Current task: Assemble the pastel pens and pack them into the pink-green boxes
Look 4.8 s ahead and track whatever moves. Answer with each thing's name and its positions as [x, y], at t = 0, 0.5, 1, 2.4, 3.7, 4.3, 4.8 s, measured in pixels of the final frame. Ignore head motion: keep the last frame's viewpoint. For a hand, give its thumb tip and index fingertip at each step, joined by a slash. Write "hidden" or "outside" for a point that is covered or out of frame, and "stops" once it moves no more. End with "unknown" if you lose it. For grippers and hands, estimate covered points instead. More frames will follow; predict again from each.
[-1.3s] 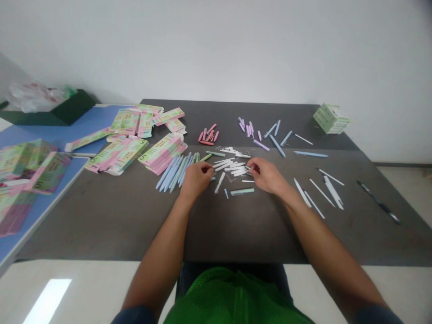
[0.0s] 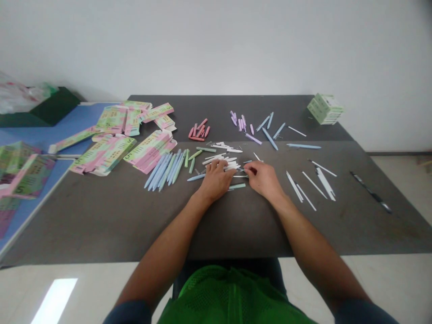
pastel green pen barrel: [236, 186] [236, 186] [236, 186] [236, 186] [230, 172] stops
left hand: [231, 176]/[236, 173] [228, 171]/[229, 174] [230, 168]/[232, 169] [231, 172]/[234, 168] [223, 167]/[222, 167] [223, 166]/[224, 165] [224, 169]/[228, 169]
right hand: [247, 170]/[243, 171] [243, 170]/[239, 168] [240, 169]/[236, 167] [237, 170]/[234, 167] [233, 175]/[233, 170] [230, 180]/[226, 179] [229, 180]/[224, 179]

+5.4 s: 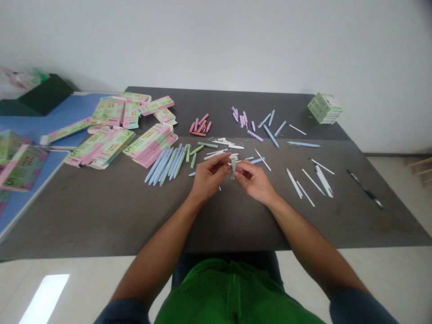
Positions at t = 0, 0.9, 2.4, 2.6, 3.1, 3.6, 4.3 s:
pastel green pen barrel: [234, 167] [224, 169] [231, 170] [231, 171] [246, 170] [237, 177] [239, 177]
left hand: [229, 168]/[232, 155] [226, 158]/[221, 148] [228, 174]/[232, 164] [228, 175]/[231, 165] [234, 177]/[244, 172] [242, 176]/[240, 172] [244, 180]/[241, 167]
right hand: [233, 173]/[229, 172] [250, 180]/[248, 177] [239, 172]/[234, 167] [239, 172]/[236, 167] [239, 170]/[246, 157] [246, 163]/[247, 166] [243, 165]/[248, 170]

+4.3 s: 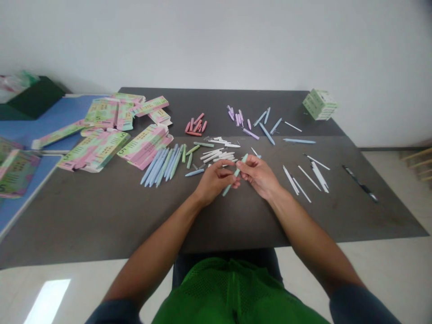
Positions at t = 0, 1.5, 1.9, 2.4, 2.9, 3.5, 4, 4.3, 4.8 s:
pastel green pen barrel: [235, 176] [235, 175] [235, 175] [235, 175] [235, 177] [220, 170] [219, 168] [219, 168] [197, 156]
left hand: [239, 179]/[237, 165] [240, 177]/[236, 168] [239, 176]/[235, 167] [239, 177]/[237, 167] [240, 176]/[235, 167] [223, 162]/[214, 159] [223, 164]/[213, 159] [222, 164]/[214, 160] [203, 163]/[198, 161]
right hand: [238, 163]/[244, 169] [246, 157]/[240, 162] [246, 157]/[238, 159] [243, 161]/[238, 161] [239, 161]/[236, 164] [220, 194]/[219, 161] [220, 192]/[218, 161] [221, 193]/[218, 162] [209, 183]/[203, 167]

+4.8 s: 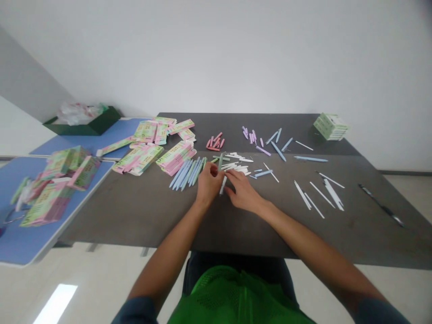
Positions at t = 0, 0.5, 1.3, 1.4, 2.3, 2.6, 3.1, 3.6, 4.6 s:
pastel green pen barrel: [220, 164] [196, 170] [204, 168] stops
left hand: [222, 172]/[218, 170] [191, 174]/[189, 172] [195, 172]/[191, 169] [195, 172]/[191, 168] [214, 172]/[217, 172] [219, 173]/[222, 174] [230, 176]/[229, 179] [226, 170]/[226, 172] [246, 175]/[248, 174]
right hand: [226, 189]/[222, 175] [200, 186]/[199, 181] [206, 187]/[200, 180] [208, 186]/[203, 181] [233, 181]/[225, 179] [254, 181]/[245, 180] [260, 177]/[253, 178] [258, 172]/[253, 172] [255, 168]/[255, 168]

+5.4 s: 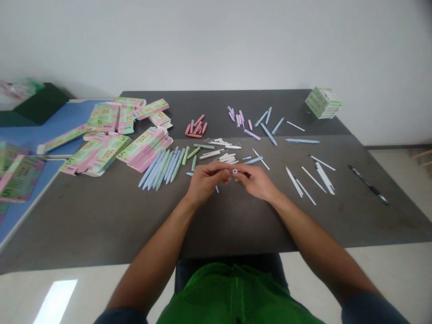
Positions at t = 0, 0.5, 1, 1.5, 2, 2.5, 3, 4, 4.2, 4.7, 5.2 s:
white pen barrel: [235, 171] [231, 169] [238, 185] [238, 188] [234, 193] stops
thin white pen refill: [294, 182] [294, 182] [294, 182] [294, 182] [294, 182] [294, 182] [294, 182] [273, 176] [252, 167] [242, 170] [243, 175]
left hand: [231, 171]/[234, 168] [236, 175]/[235, 169] [239, 189]/[237, 187] [242, 193]/[239, 190] [221, 173]/[225, 175] [232, 176]/[234, 177] [229, 173]/[233, 173] [230, 170]/[229, 171] [229, 169]/[227, 168] [227, 176]/[228, 175] [228, 177]/[227, 179]
right hand: [234, 174]/[227, 173] [232, 179]/[226, 179] [258, 163]/[256, 164] [249, 172]/[245, 172] [244, 169]/[245, 170] [234, 172]/[239, 172] [249, 175]/[250, 174] [271, 171]/[270, 173] [246, 161]/[249, 162] [239, 172]/[241, 174] [240, 177]/[241, 178]

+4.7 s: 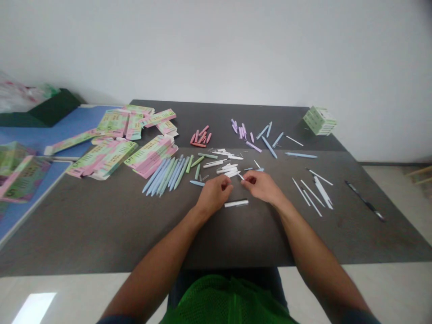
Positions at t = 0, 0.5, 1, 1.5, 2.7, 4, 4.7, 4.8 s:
small white pen plunger: hidden hidden hidden [221, 149] [234, 172] [232, 175] stops
left hand: [230, 186]/[231, 185] [231, 187]/[230, 189] [223, 178]/[225, 175] [222, 177]/[223, 171] [226, 176]/[226, 173] stops
right hand: [242, 183]/[243, 185] [243, 187]/[243, 188] [230, 152]/[227, 152] [227, 153]/[222, 150] [235, 173]/[234, 170] [232, 176]/[230, 174] stops

